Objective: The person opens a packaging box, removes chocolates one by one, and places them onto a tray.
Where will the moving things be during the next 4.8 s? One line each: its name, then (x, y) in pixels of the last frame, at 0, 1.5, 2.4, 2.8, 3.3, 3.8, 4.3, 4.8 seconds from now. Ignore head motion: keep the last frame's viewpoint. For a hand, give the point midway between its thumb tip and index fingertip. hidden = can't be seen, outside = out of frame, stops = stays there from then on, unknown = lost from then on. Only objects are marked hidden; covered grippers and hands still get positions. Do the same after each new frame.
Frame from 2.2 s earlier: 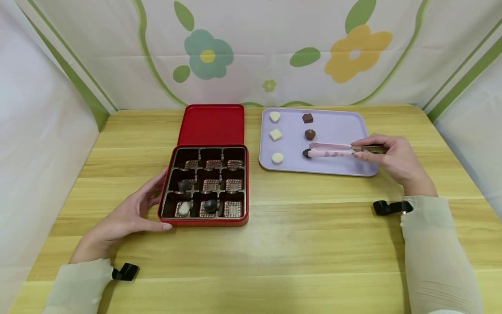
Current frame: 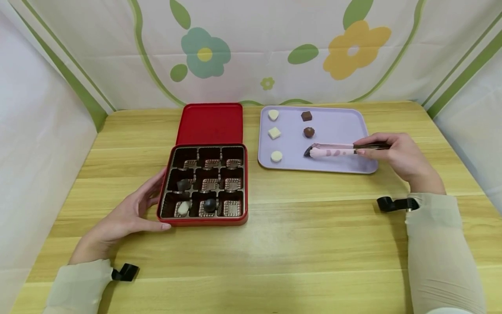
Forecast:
pink-tipped tongs: (346, 150) (342, 144) (351, 148) (351, 148) (353, 142) (355, 147) (353, 147) (348, 149)

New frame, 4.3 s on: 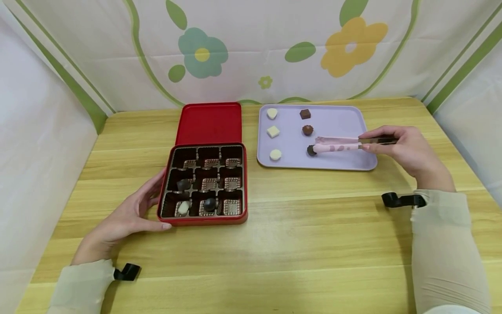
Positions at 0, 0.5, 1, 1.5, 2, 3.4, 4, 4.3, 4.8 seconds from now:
pink-tipped tongs: (351, 144) (347, 146) (345, 135) (290, 143) (260, 167) (233, 180) (228, 183) (222, 186) (218, 191)
right hand: (365, 142) (360, 145) (359, 136) (302, 144) (272, 167) (243, 178) (232, 182) (226, 184) (222, 188)

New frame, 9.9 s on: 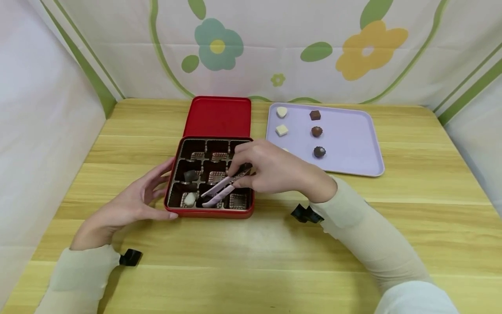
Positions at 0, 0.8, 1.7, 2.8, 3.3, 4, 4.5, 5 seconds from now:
pink-tipped tongs: (227, 184) (263, 156) (355, 115) (371, 126) (375, 125) (376, 125) (379, 124) (378, 112)
dark round chocolate: (206, 201) (227, 165) (316, 108) (343, 117) stops
right hand: (232, 183) (276, 152) (369, 114) (384, 125) (386, 124) (386, 125) (390, 123) (390, 112)

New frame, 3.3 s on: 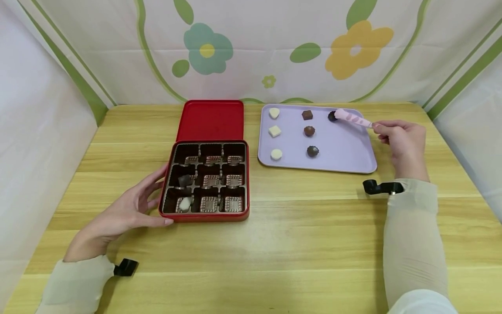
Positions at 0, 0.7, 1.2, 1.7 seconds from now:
pink-tipped tongs: (365, 123) (366, 123) (369, 122) (368, 110)
right hand: (376, 122) (376, 122) (379, 121) (379, 110)

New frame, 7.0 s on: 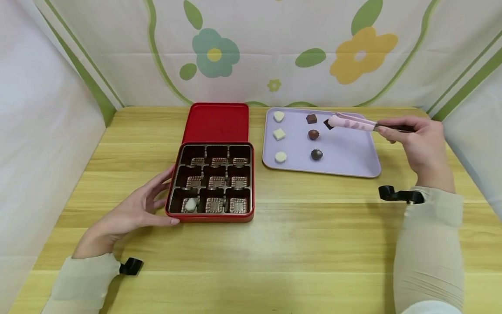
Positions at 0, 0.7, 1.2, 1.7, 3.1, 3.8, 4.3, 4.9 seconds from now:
pink-tipped tongs: (367, 125) (372, 137) (375, 135) (367, 133) (382, 136) (377, 135) (380, 136) (339, 119)
dark square chocolate: (329, 124) (337, 135) (337, 132) (335, 133) (343, 135) stops
right hand: (382, 125) (384, 136) (386, 134) (378, 133) (392, 135) (387, 134) (390, 134) (352, 119)

